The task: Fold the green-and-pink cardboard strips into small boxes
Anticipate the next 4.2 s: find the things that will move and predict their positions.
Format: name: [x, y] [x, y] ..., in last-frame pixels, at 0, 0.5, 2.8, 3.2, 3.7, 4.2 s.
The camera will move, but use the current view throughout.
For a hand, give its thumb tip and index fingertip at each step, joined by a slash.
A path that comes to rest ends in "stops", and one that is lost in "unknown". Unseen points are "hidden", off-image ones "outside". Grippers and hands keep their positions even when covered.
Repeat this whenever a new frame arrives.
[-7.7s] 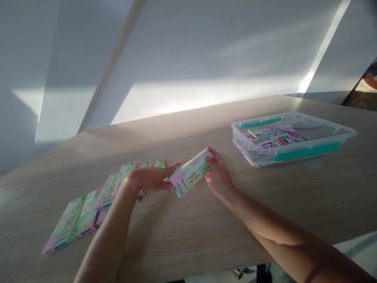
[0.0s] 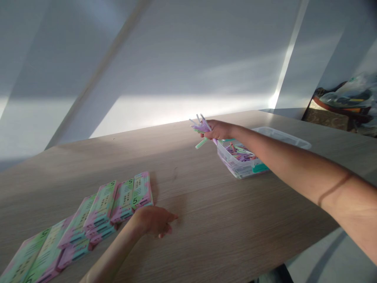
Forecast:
bunch of pastel pen parts: [203, 129] [198, 171] [209, 172] stops
bunch of pastel pen parts: hidden hidden [241, 137] [216, 126] [204, 164] [206, 164]
left hand: [162, 228]/[177, 225] [159, 229]/[176, 227] [167, 230]/[180, 223] [163, 235]/[181, 222] [162, 240]/[181, 219] [163, 239]/[181, 221]
right hand: [204, 137]/[201, 135] [202, 173]/[196, 169] [241, 142]/[244, 141] [214, 135]/[214, 136] [206, 167]/[207, 163] [207, 152]/[208, 148]

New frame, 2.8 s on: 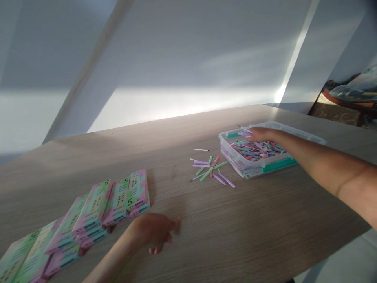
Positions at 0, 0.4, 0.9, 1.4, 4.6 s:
bunch of pastel pen parts: [246, 133] [220, 121] [206, 162] stops
left hand: [164, 235]/[179, 225] [160, 240]/[180, 224] [159, 246]/[181, 221] [161, 244]/[180, 223] [163, 228]/[173, 235]
right hand: [246, 139]/[249, 138] [217, 130]/[217, 132] [207, 165]/[208, 160] [209, 149]/[210, 145] [223, 148]/[222, 147]

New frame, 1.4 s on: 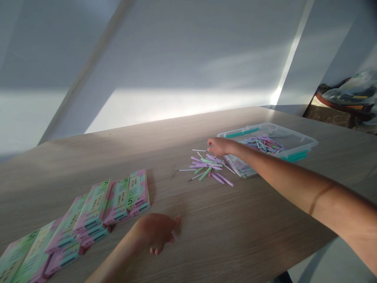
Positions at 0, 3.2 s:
left hand: [161, 242]/[180, 222] [163, 226]/[173, 233]
right hand: [208, 149]/[208, 146] [222, 148]/[220, 147]

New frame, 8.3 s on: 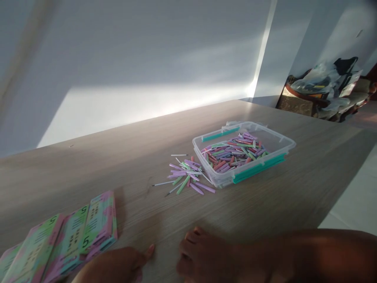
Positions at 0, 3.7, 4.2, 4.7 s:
right hand: outside/[183, 272] [236, 155]/[236, 152] [198, 188]/[199, 185] [175, 234]/[174, 212]

